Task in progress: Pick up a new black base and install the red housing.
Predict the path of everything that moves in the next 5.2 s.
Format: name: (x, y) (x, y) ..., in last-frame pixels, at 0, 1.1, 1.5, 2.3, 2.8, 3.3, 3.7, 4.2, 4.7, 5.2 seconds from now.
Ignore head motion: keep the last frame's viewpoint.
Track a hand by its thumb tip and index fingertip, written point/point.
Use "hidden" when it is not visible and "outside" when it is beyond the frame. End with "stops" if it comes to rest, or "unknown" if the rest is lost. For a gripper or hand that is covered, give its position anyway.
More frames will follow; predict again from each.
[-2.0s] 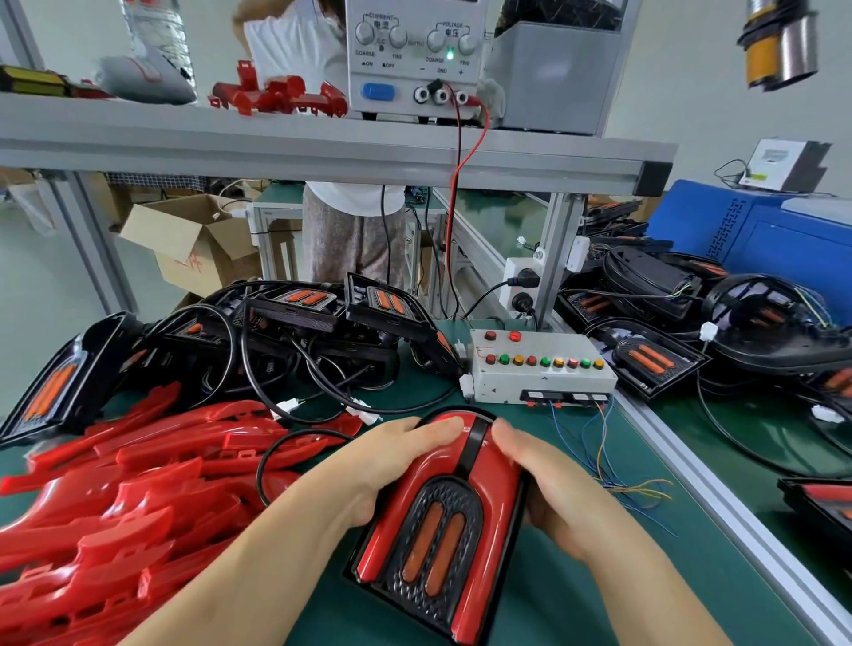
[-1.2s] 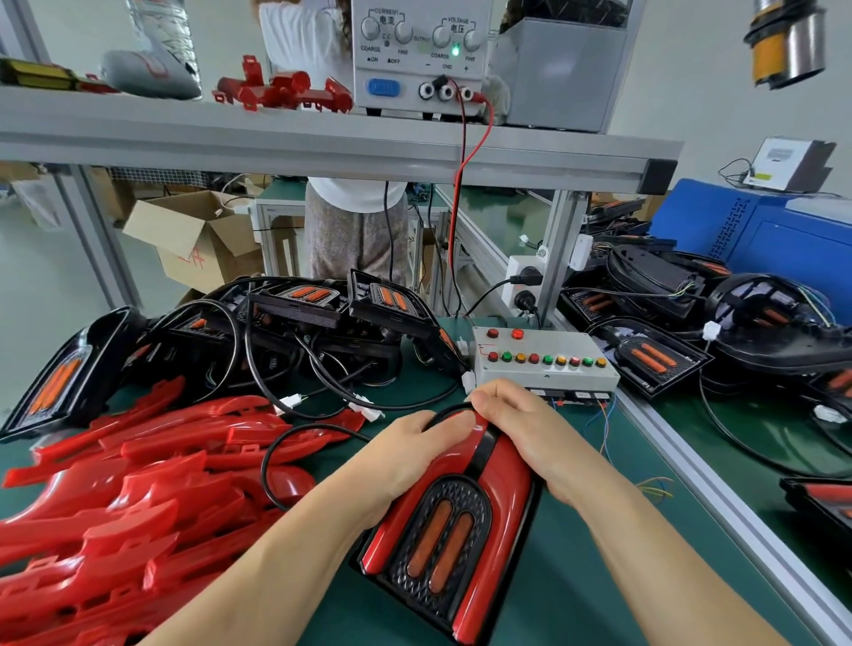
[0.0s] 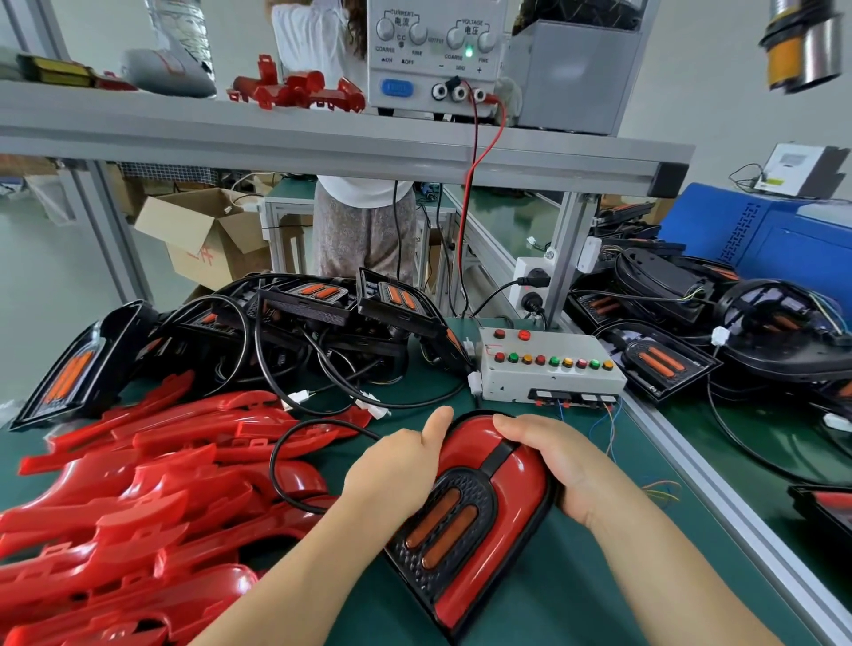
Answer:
red and black tail light: (463, 514) (488, 527) (487, 526) (483, 525) (486, 519) (464, 521) (462, 519) (453, 509) (448, 495) (456, 492)
left hand: (412, 451)/(440, 390) (440, 447)/(460, 409) (438, 449)/(465, 404) (420, 454)/(447, 408) (407, 460)/(452, 407) (453, 431)/(475, 390) (517, 452)/(455, 469) (466, 415)/(445, 445) (517, 485)/(485, 407) (534, 551)/(487, 518)
right hand: (484, 426)/(489, 438) (488, 389)/(482, 417) (485, 396)/(490, 420) (492, 391)/(508, 420) (530, 390)/(505, 440) (512, 447)/(488, 465) (511, 445)/(490, 460) (498, 480)/(481, 469) (502, 487)/(485, 457) (527, 461)/(483, 478)

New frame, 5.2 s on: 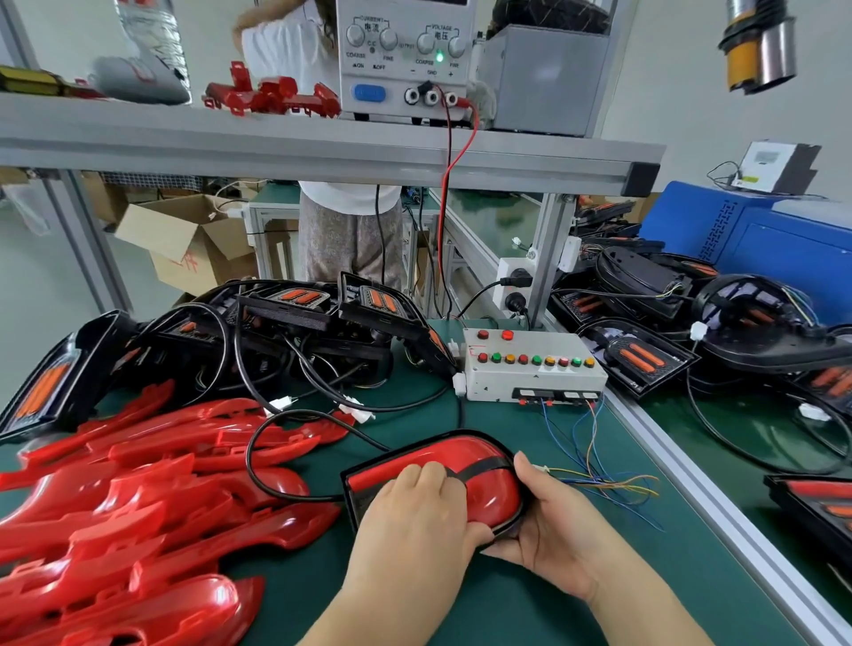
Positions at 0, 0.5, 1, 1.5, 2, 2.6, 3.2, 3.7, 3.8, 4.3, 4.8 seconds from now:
red and black tail light: (437, 493) (443, 495) (437, 490) (434, 489) (429, 486) (455, 456) (452, 471) (454, 485) (462, 498) (452, 510) (454, 539)
left hand: (512, 548)/(467, 517) (486, 474)/(449, 475) (493, 537)/(483, 518) (483, 537)/(469, 509) (475, 525)/(474, 504) (431, 503)/(415, 475) (440, 528)/(430, 485) (457, 549)/(453, 496) (435, 547)/(429, 591) (459, 435)/(452, 409) (425, 437)/(408, 456)
right hand: (506, 459)/(465, 478) (506, 457)/(467, 481) (507, 458)/(467, 477) (496, 465)/(471, 463) (491, 472)/(468, 463) (526, 431)/(499, 425) (506, 460)/(496, 430) (514, 442)/(501, 419) (519, 436)/(507, 416) (487, 417)/(464, 414) (479, 466)/(474, 476)

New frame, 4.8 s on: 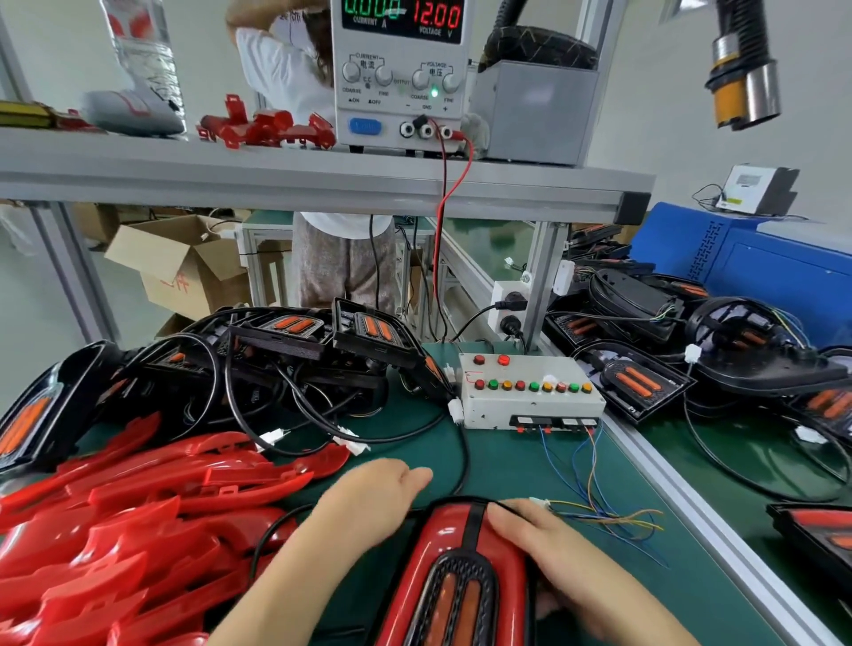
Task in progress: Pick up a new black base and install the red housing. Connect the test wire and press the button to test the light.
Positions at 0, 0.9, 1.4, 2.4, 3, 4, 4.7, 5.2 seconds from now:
red and black tail light: (457, 586) (465, 574) (465, 574) (465, 574) (465, 574) (465, 574) (470, 583) (465, 550)
test wire with white connector: (575, 513) (562, 490) (559, 463) (544, 456) (533, 461) (522, 467) (542, 466) (552, 470)
left hand: (423, 471)/(406, 491) (447, 425)/(441, 418) (488, 442)/(491, 426) (503, 467)/(508, 454) (495, 460)/(492, 448) (498, 467)/(493, 458) (460, 528)/(432, 548) (428, 489)/(427, 520)
right hand: (480, 503)/(475, 512) (554, 496)/(555, 495) (552, 469)/(544, 473) (539, 457)/(538, 461) (533, 449)/(532, 470) (520, 458)/(516, 481) (554, 448)/(534, 438) (496, 400)/(480, 370)

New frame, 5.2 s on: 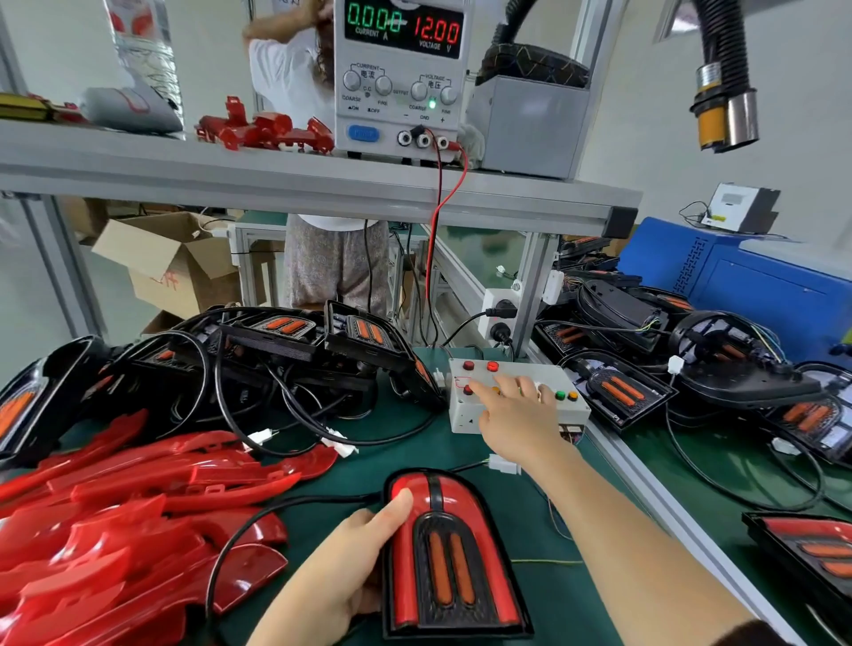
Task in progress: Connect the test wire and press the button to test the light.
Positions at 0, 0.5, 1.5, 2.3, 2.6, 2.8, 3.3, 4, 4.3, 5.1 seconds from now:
test wire with white connector: (511, 466) (511, 466) (511, 466) (511, 466) (511, 466) (511, 466) (511, 466) (511, 466) (511, 466) (528, 477)
left hand: (415, 492)/(413, 523) (386, 482)/(402, 515) (387, 481)/(407, 512) (387, 482)/(408, 513) (386, 484)/(407, 516) (388, 482)/(407, 514) (388, 482)/(403, 509) (387, 482)/(406, 511) (386, 481)/(406, 508) (430, 439)/(413, 446)
right hand: (484, 406)/(469, 376) (485, 409)/(466, 380) (570, 405)/(567, 376) (573, 411)/(561, 377) (522, 402)/(503, 371) (518, 405)/(498, 377) (516, 407)/(495, 377) (514, 407)/(494, 375) (498, 402)/(465, 374) (518, 481)/(530, 487)

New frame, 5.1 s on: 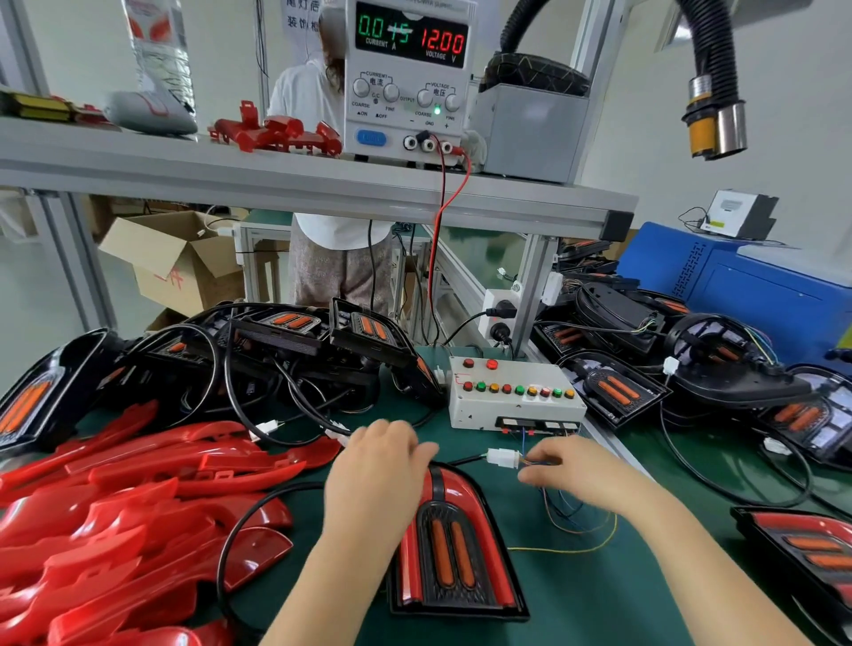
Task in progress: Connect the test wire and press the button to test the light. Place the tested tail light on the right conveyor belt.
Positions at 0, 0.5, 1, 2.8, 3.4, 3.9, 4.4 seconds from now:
red and black tail light: (453, 543) (453, 543) (453, 543) (446, 516) (713, 442) (761, 468) (745, 473)
test wire with white connector: (522, 461) (515, 453) (533, 462) (552, 483) stops
left hand: (430, 430)/(414, 437) (492, 452)/(482, 445) (451, 418)/(452, 419) (386, 563)/(395, 501) (637, 420)/(638, 415) (686, 468)/(653, 426) (690, 478)/(649, 430)
right hand: (514, 473)/(526, 479) (506, 450)/(504, 456) (535, 460)/(550, 432) (509, 516)/(477, 511) (764, 474)/(734, 465) (781, 489)/(785, 487) (799, 485)/(802, 513)

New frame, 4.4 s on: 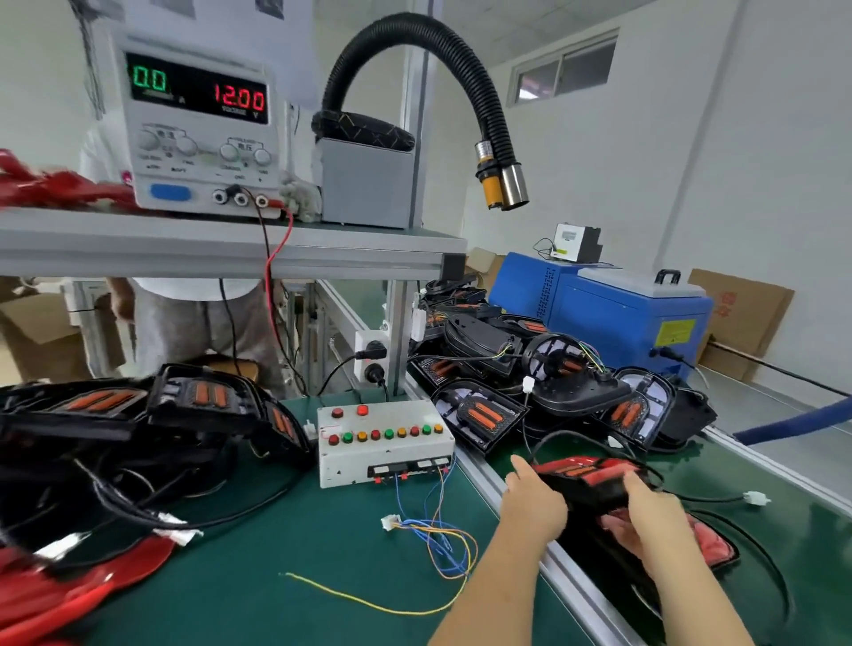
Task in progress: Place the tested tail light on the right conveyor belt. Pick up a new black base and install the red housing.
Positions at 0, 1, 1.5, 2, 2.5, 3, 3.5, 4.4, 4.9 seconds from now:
black tail light base with cable: (206, 398) (200, 398) (219, 370) (239, 429) (228, 511) (206, 536) (271, 570) (274, 636) outside
left hand: (543, 495)/(509, 453) (171, 484)/(186, 472) (179, 484)/(195, 470) (133, 483)/(145, 476) outside outside (208, 474)/(219, 456) (217, 593)/(233, 583) (151, 543)/(150, 536)
right hand: (625, 481)/(632, 505) (238, 392)/(252, 411) (272, 385)/(261, 394) (308, 445)/(293, 454) (301, 520)/(274, 536) (284, 545)/(260, 545) (303, 625)/(296, 617) (317, 636)/outside (343, 608)/(329, 621)

